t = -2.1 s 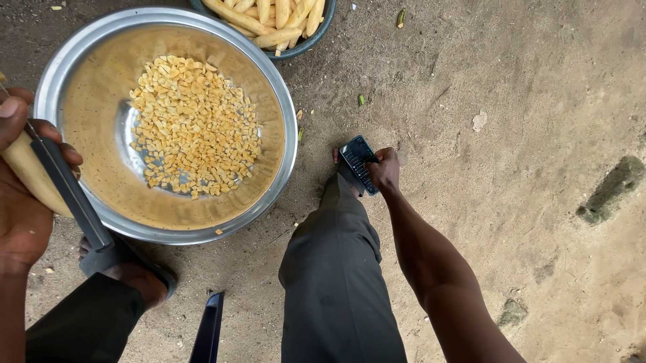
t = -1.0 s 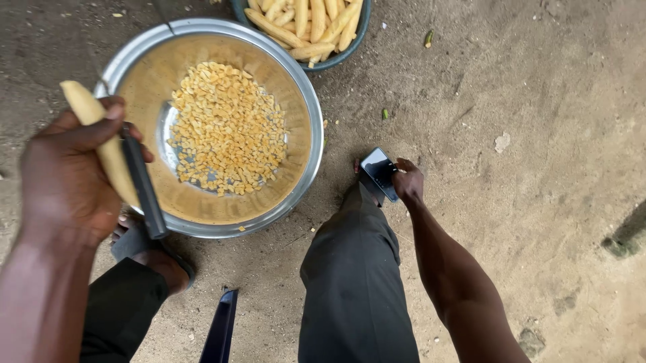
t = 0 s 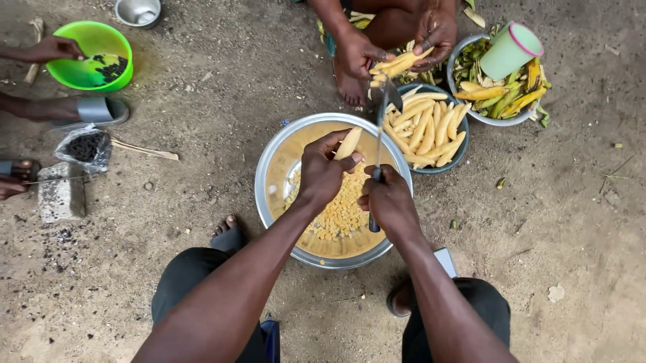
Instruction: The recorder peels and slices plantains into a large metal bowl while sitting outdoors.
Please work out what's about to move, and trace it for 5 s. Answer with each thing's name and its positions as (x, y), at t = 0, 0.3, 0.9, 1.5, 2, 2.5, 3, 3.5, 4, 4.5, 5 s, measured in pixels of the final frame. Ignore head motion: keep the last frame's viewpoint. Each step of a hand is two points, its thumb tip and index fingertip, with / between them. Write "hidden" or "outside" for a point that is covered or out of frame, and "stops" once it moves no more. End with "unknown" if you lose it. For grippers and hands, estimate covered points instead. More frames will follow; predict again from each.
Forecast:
black-handled kitchen knife: (378, 156) (370, 137) (350, 153) (349, 152) (352, 155) (352, 152) (367, 149) (366, 154) (326, 176) (339, 171) (338, 158)
peeled plantain: (343, 149) (334, 150) (334, 158) (332, 176) (335, 178) (337, 179) (346, 181) (327, 165) (328, 166) (337, 163) (345, 172)
left hand: (360, 157)/(357, 135) (347, 147)/(355, 132) (342, 165)/(355, 143) (349, 160)/(359, 148) (354, 159)/(365, 154) (353, 156)/(366, 153) (365, 154)/(380, 153) (322, 145)/(333, 138) (321, 139)/(328, 143) (326, 132)/(338, 133) (321, 138)/(342, 141)
right hand: (368, 181)/(365, 174) (361, 167)/(362, 166) (362, 169)/(370, 171) (365, 172)/(374, 177) (367, 173)/(374, 176) (371, 172)/(379, 173) (376, 170)/(386, 181) (365, 188)/(366, 190) (335, 201)/(340, 216) (345, 194)/(344, 205) (349, 196)/(347, 201)

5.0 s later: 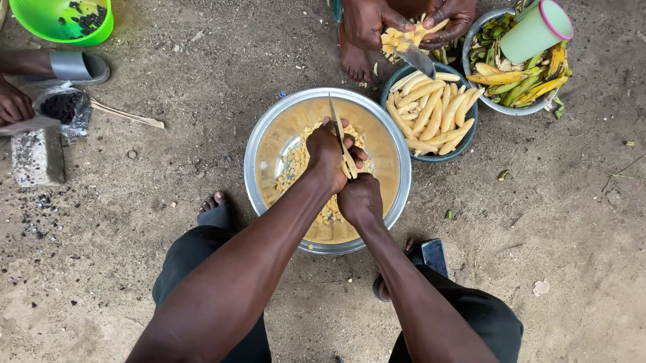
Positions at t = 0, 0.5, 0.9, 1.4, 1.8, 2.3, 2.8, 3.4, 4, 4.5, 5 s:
black-handled kitchen knife: (341, 144) (357, 145) (341, 149) (335, 152) (339, 152) (344, 153) (347, 145) (355, 137) (403, 139) (373, 169) (358, 173)
peeled plantain: (347, 160) (326, 133) (322, 130) (330, 141) (333, 143) (343, 147) (351, 161) (324, 146) (355, 166) (326, 171) (329, 176)
left hand: (324, 121)/(347, 126) (305, 98)/(323, 106) (312, 97)/(324, 103) (324, 99)/(331, 108) (326, 102)/(334, 103) (329, 112)/(345, 117) (331, 116)/(350, 121) (304, 114)/(312, 114) (363, 157)/(367, 163) (343, 152)/(354, 148) (344, 163)/(355, 159)
right hand: (350, 186)/(347, 190) (343, 181)/(348, 196) (329, 188)/(335, 203) (330, 187)/(334, 196) (331, 188)/(335, 200) (341, 184)/(339, 196) (344, 191)/(345, 195) (333, 175)/(357, 184) (370, 169)/(373, 159) (345, 186)/(368, 195) (352, 195)/(363, 201)

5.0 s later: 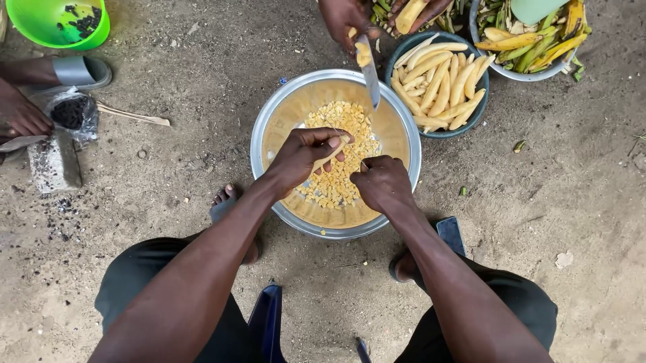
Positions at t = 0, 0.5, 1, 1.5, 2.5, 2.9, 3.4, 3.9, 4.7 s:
black-handled kitchen knife: (356, 152) (343, 140) (343, 142) (342, 143) (340, 141) (343, 138) (341, 146) (341, 146) (322, 144)
peeled plantain: (325, 157) (320, 165) (321, 168) (325, 169) (321, 172) (322, 172) (323, 169) (319, 171) (313, 178)
left hand: (340, 142)/(351, 138) (337, 143)/(347, 146) (335, 143)/(345, 145) (341, 150)/(349, 158) (337, 148)/(348, 151) (337, 152)/(345, 146) (337, 152)/(346, 151) (330, 149)/(340, 144) (325, 160)/(331, 158)
right hand: (352, 175)/(363, 180) (348, 181)/(359, 182) (347, 178)/(356, 182) (348, 180)/(356, 184) (347, 184)/(358, 190) (349, 178)/(356, 186) (346, 180)/(357, 186) (348, 186)/(358, 192) (334, 184)/(339, 191)

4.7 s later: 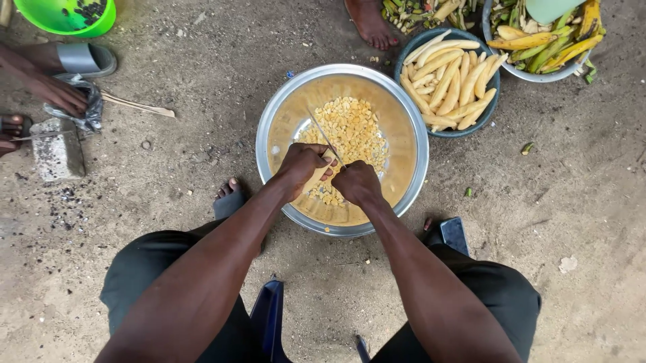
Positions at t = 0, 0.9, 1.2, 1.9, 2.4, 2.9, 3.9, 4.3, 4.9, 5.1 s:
black-handled kitchen knife: (327, 140) (329, 147) (327, 139) (332, 137) (360, 104) (338, 127) (330, 135) (336, 133) (363, 111) (369, 94)
peeled plantain: (317, 174) (320, 167) (315, 165) (319, 163) (328, 148) (308, 125) (325, 121) (334, 123) (323, 116) (329, 116)
left hand: (329, 157)/(336, 155) (331, 154)/(338, 155) (323, 150)/(327, 151) (327, 152)/(332, 144) (329, 131)/(329, 126) (301, 103)/(312, 101) (306, 85)/(324, 101) (298, 79)/(329, 105) (309, 86)/(316, 89) (320, 82)/(328, 85)
right hand: (337, 181)/(342, 189) (336, 175)/(342, 175) (340, 177)/(346, 182) (338, 180)/(349, 185) (337, 147)/(342, 136) (323, 169)/(348, 185) (333, 171)/(340, 177) (339, 163)/(342, 170) (332, 149)/(351, 169) (329, 135)/(339, 127)

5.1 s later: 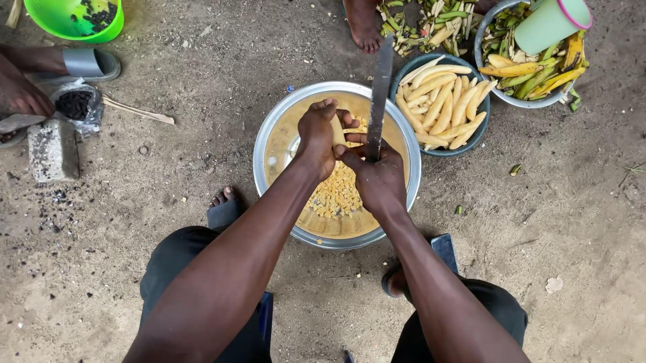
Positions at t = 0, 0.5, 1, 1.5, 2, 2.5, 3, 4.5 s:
black-handled kitchen knife: (378, 114) (346, 141) (342, 144) (342, 142) (339, 137) (376, 117) (393, 137) (344, 161)
peeled plantain: (337, 132) (324, 127) (336, 135) (345, 143) (341, 142) (343, 143) (338, 166) (337, 168)
left hand: (330, 99)/(337, 103) (316, 92)/(328, 101) (324, 90)/(342, 106) (322, 98)/(343, 122) (314, 93)/(337, 119) (332, 115)/(339, 123) (349, 155)/(362, 154) (347, 170)/(355, 162)
right hand: (338, 150)/(347, 143) (328, 177)/(351, 192) (332, 186)/(344, 193) (340, 175)/(341, 184) (331, 175)/(337, 184) (341, 160)/(352, 144) (363, 168)/(374, 170) (349, 198)/(356, 203)

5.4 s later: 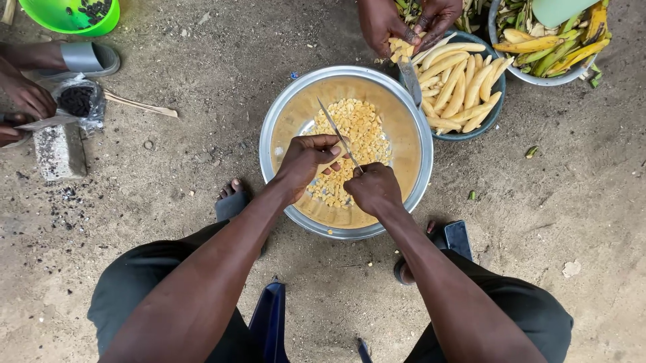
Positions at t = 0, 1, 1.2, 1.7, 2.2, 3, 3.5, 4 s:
peeled plantain: (327, 161) (333, 151) (334, 153) (331, 157) (338, 155) (332, 162) (343, 158) (337, 158)

